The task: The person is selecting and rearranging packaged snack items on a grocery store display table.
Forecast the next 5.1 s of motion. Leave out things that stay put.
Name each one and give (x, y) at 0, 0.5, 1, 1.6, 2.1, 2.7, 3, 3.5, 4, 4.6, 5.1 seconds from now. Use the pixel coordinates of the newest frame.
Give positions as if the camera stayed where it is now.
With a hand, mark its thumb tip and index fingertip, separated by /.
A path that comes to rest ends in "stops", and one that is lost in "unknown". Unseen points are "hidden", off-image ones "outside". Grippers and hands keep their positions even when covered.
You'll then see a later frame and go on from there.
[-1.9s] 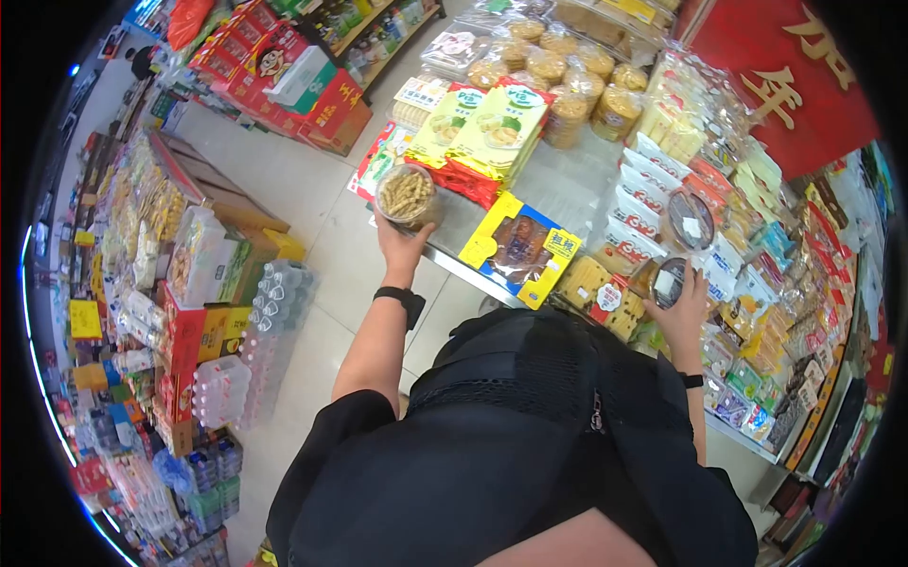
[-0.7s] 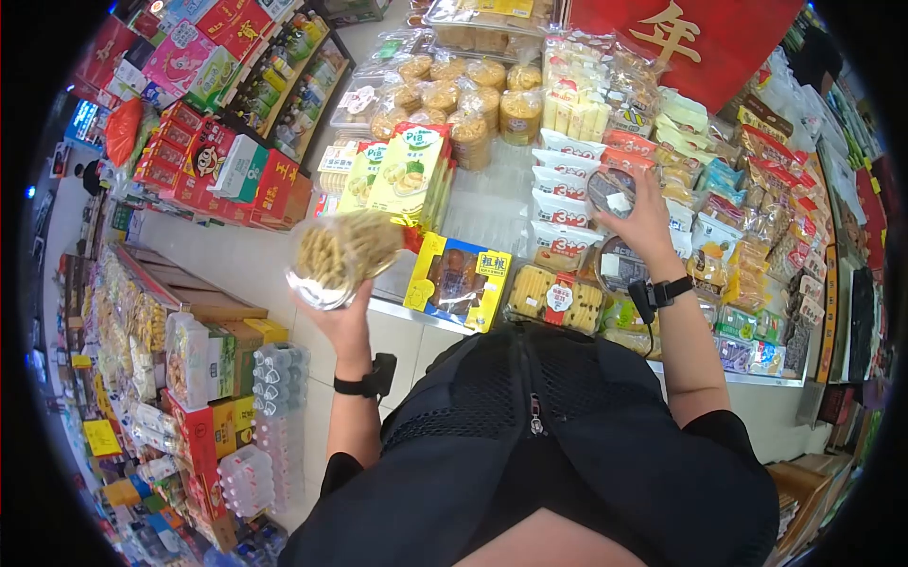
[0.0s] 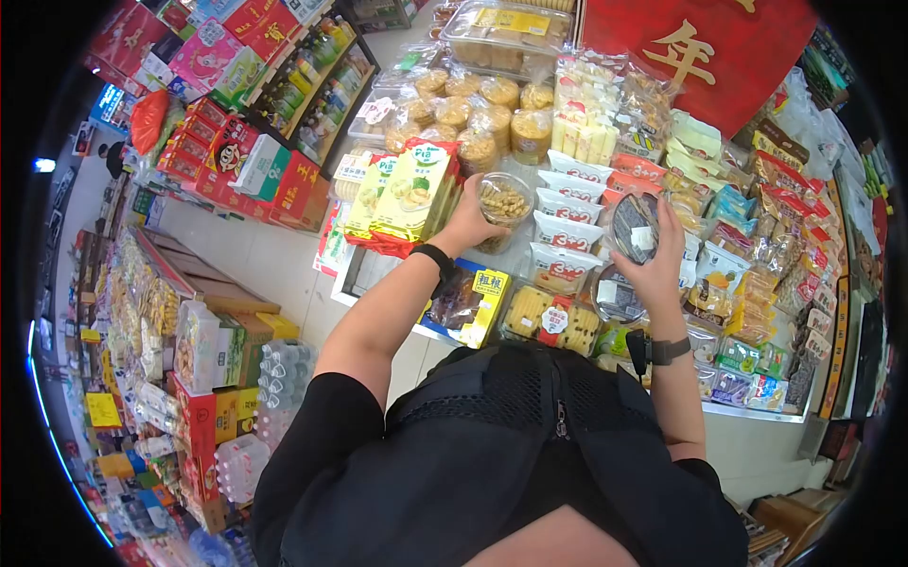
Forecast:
clear jar of stick biscuits: (502, 207) (478, 215) stops
round dark-lidded snack tub: (634, 230) (588, 242) (436, 259) (386, 279) (386, 280) (379, 273) (361, 285) (445, 283) (437, 297) (435, 296) (363, 304)
round dark-lidded snack tub: (619, 293) (619, 293) (619, 293) (617, 287) (622, 286) (620, 292) (624, 287) (546, 255) (434, 283) (435, 279) (353, 303)
left hand: (509, 231)/(480, 173) (506, 245)/(490, 192) (411, 283)/(393, 250) (369, 286)/(360, 270) (383, 288)/(352, 271) (397, 286)/(361, 256) (382, 297)/(343, 273) (455, 322)/(417, 253) (426, 321)/(395, 271) (409, 296)/(410, 279) (328, 319)/(349, 295)
right hand: (618, 254)/(662, 198) (577, 279)/(615, 203) (580, 303)/(611, 239) (599, 316)/(622, 256) (602, 308)/(631, 255) (602, 321)/(633, 266) (605, 313)/(640, 263) (535, 296)/(553, 216) (440, 329)/(410, 257) (461, 285)/(459, 273) (427, 300)/(414, 270)

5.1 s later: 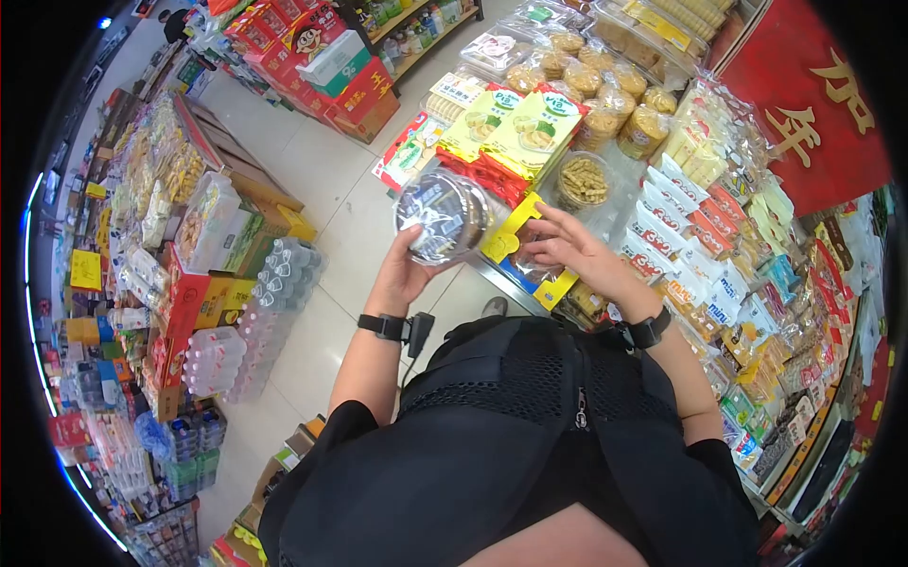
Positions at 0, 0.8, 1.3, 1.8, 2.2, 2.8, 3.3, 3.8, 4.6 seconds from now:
round dark-lidded snack tub: (453, 223) (475, 220) (473, 224) (473, 223) (472, 224) (457, 212) (445, 203) stops
round dark-lidded snack tub: (438, 218) (471, 210) (469, 214) (470, 214) (468, 214) (452, 202) (439, 193) stops
left hand: (419, 225)/(441, 208) (460, 205)/(461, 191) (472, 217)/(462, 200) (472, 213)/(449, 199) (468, 215)/(447, 204) (449, 199)/(426, 196) (434, 191)/(417, 188) (427, 188)/(400, 181) (473, 248)/(473, 237)
right hand: (551, 242)/(537, 207) (657, 274)/(655, 255) (655, 281)/(653, 264) (652, 281)/(650, 263) (649, 281)/(647, 265) (654, 284)/(650, 269) (654, 286)/(651, 272) (655, 288)/(652, 273) (646, 277)/(641, 264)

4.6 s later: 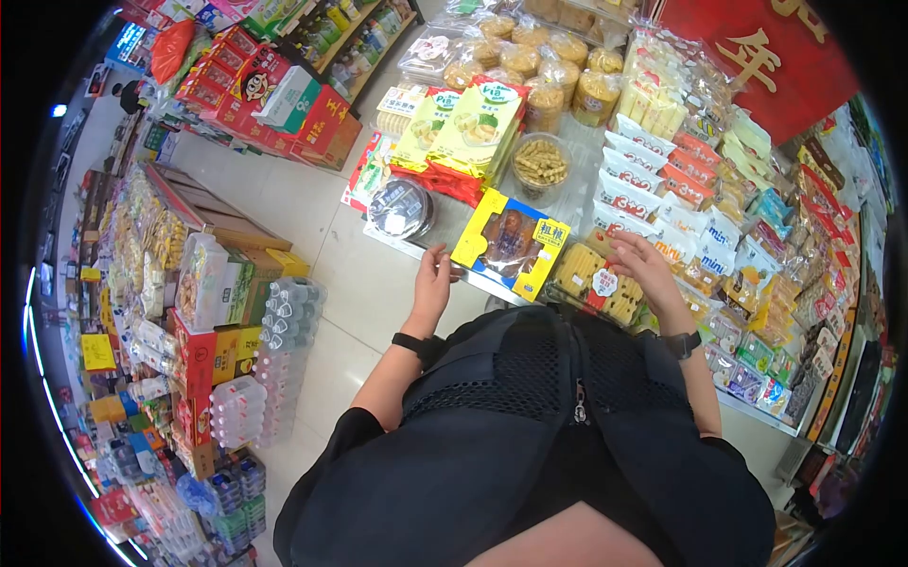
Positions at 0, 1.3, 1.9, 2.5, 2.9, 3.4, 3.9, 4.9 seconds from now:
clear jar of stick biscuits: (539, 163) (538, 165) (545, 144) (664, 189) (714, 228) (705, 225) (596, 218) (438, 232)
yellow and blue snack boxes: (511, 244) (509, 243) (509, 243) (516, 235) (519, 234) (530, 214) (533, 179) (524, 182)
left hand: (444, 256)/(443, 245) (471, 253)/(477, 251) (474, 259)/(475, 252) (492, 238)/(508, 240) (495, 229)/(511, 232) (505, 220)/(514, 223) (511, 207)/(519, 211) (394, 280)/(406, 275)
right hand: (621, 247)/(615, 234) (541, 145)/(555, 143) (545, 168)/(560, 104) (687, 222)/(732, 173) (729, 264)/(773, 233) (721, 262)/(765, 232) (627, 254)/(659, 164) (457, 256)/(424, 216)

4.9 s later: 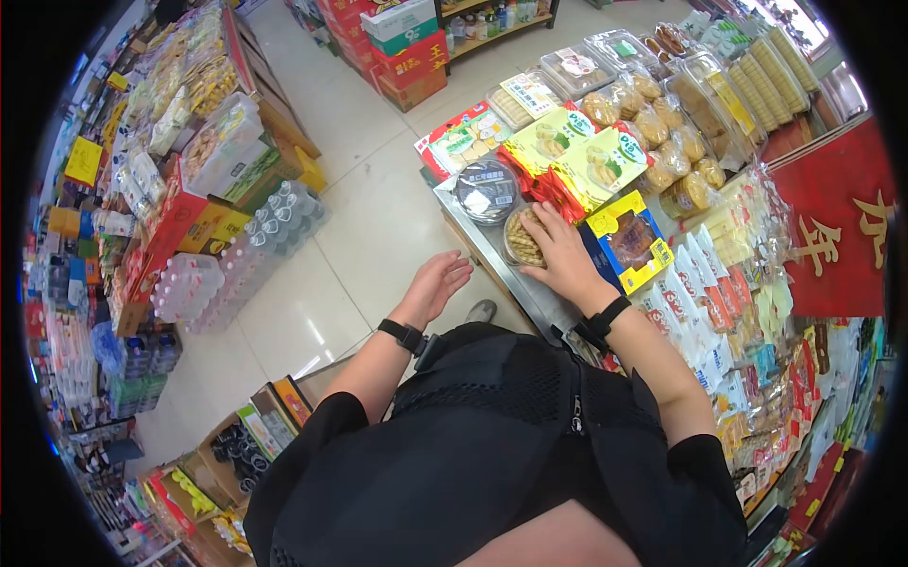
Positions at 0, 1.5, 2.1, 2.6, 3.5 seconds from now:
left hand: (452, 255)/(461, 254) (518, 237)/(503, 187) (538, 265)/(562, 228) (621, 256)/(601, 264) (608, 243)/(613, 251)
right hand: (530, 268)/(526, 217) (635, 287)/(663, 259) (619, 296)/(650, 249) (654, 207)/(664, 204) (630, 209)/(621, 222)

